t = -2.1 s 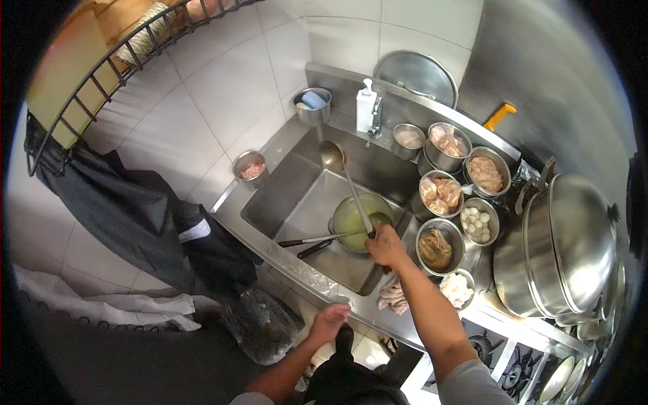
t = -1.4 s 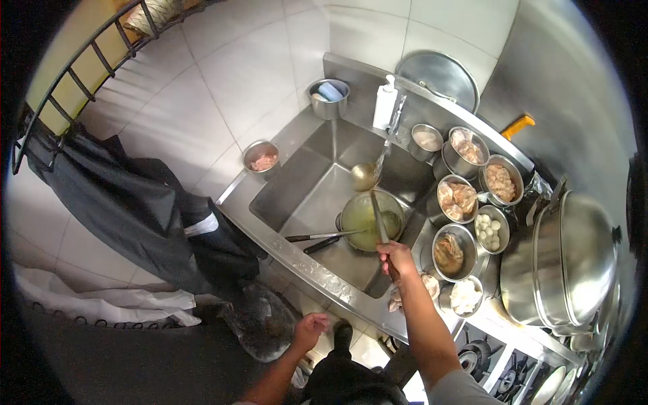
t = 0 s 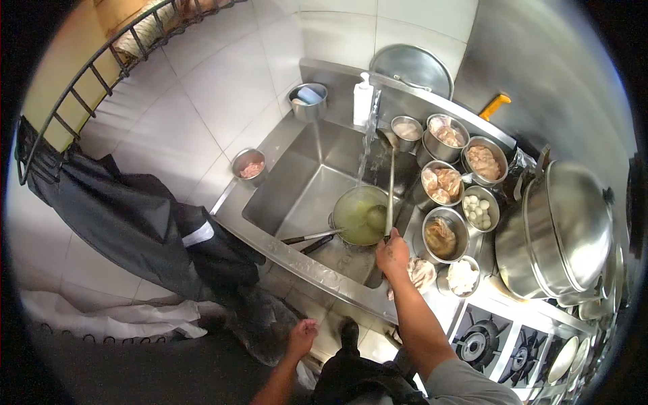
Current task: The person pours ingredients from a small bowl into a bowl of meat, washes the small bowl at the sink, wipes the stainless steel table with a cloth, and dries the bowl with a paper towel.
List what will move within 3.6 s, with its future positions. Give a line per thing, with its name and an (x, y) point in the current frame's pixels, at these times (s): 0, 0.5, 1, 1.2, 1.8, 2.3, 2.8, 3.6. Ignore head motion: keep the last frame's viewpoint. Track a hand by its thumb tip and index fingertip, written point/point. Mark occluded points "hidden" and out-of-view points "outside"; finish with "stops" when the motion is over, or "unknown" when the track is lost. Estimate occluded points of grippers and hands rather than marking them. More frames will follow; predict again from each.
long-handled metal ladle: (392, 182) (386, 188) (411, 292) (561, 327) hidden hidden hidden hidden
left hand: (314, 327)/(313, 320) (319, 330)/(318, 322) (323, 329)/(323, 322) (358, 341)/(359, 334) unknown
right hand: (382, 239)/(390, 232) (381, 241)/(387, 233) (401, 328)/(403, 318) (518, 359)/(528, 335) unknown

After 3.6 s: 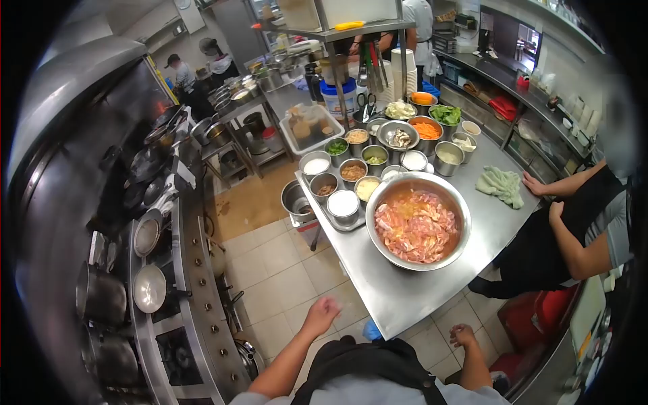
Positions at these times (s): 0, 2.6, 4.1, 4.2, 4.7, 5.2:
large steel bowl of meat: (417, 221) (487, 256) (608, 293) stops
left hand: (340, 305)/(336, 297) (465, 227)/(444, 222) (612, 267)/(611, 265) stops
right hand: (452, 330)/(451, 329) (524, 277)/(522, 266) unknown

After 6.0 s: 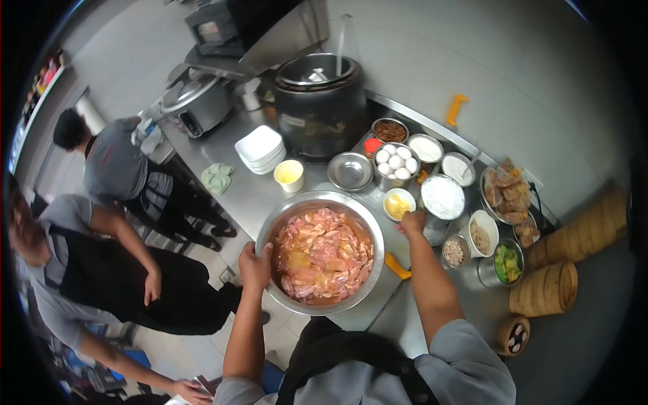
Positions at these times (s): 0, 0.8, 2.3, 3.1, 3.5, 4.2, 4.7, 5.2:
small white bowl: (399, 205) (293, 249) (270, 216) (260, 218) (267, 213) (261, 214) (232, 246) (233, 329)
left hand: (268, 243)/(262, 244) (272, 223)/(308, 218) (272, 208)/(277, 183) (285, 232)/(286, 181) (275, 218)/(293, 178) (272, 219)/(271, 178) (198, 240)/(228, 222) (206, 334)/(223, 306)
right hand: (404, 210)/(400, 216) (310, 250)/(304, 233) (279, 220)/(277, 208) (289, 233)/(284, 218) (270, 228)/(271, 211) (294, 255)/(296, 244) (463, 259)/(461, 269) (462, 263)/(459, 272)

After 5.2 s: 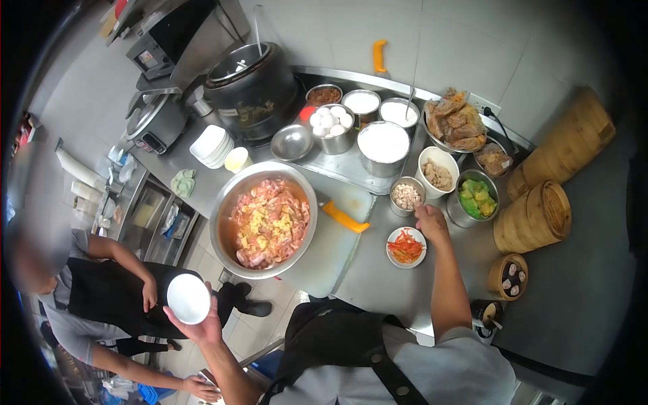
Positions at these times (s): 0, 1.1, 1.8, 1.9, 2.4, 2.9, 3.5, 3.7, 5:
small white dish of red chilies: (406, 247) (362, 191) (404, 192) (411, 189) (357, 191) (331, 244) hidden hidden hidden
small white bowl: (188, 299) (204, 382) (210, 386) (210, 381) (220, 389) outside outside outside hidden
left hand: (166, 305)/(179, 280) (186, 390)/(192, 368) (193, 397)/(198, 375) (192, 391)/(199, 369) (199, 401)/(205, 378) outside outside outside unknown
right hand: (419, 204)/(420, 215) (381, 194)/(378, 199) (422, 197)/(421, 203) (425, 199)/(426, 202) (371, 197)/(373, 198) (300, 217)/(300, 217) outside outside unknown

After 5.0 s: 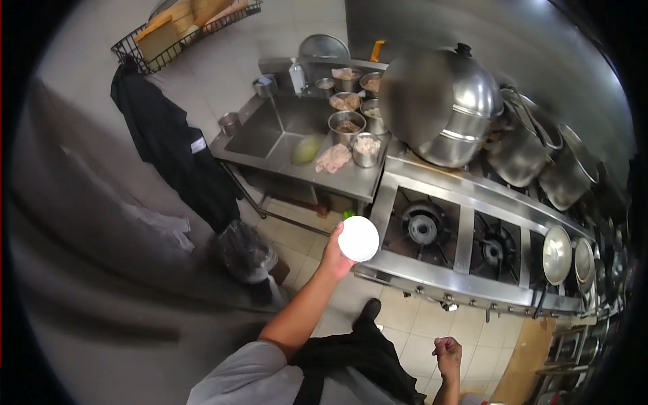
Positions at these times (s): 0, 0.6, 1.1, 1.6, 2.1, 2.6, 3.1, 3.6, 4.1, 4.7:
small white bowl: (357, 239) (292, 159) (284, 125) (269, 111) (286, 118) (299, 110) (299, 113) (300, 116) (299, 123) (301, 118)
left hand: (338, 221)/(355, 220) (276, 146)/(290, 148) (275, 116)/(285, 120) (261, 105)/(271, 107) (279, 110)/(288, 114) (292, 101)/(300, 104) (294, 106)/(301, 110) (293, 114)/(297, 114) (258, 110)/(249, 106) (298, 113)/(302, 115)
right hand: (438, 335)/(437, 343) (431, 206)/(430, 209) (304, 114)/(300, 119) (298, 97)/(296, 95) (303, 100)/(300, 99) (303, 104)/(303, 103) (293, 120)/(296, 118) (299, 121)/(301, 122) (300, 129)/(299, 128) (299, 114)/(304, 116)

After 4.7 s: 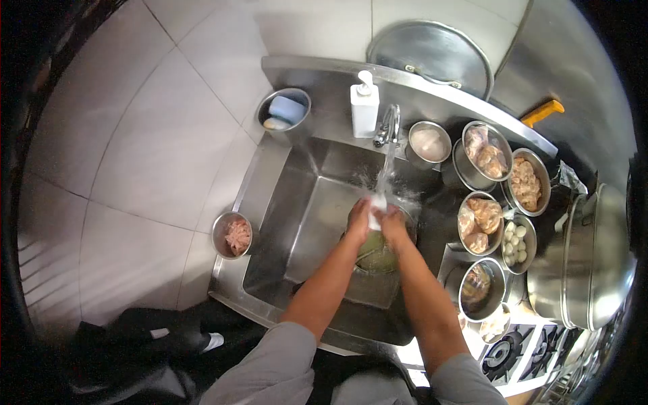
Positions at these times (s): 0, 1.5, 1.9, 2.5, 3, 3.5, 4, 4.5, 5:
small white bowl: (377, 211) hidden hidden outside hidden outside outside outside outside

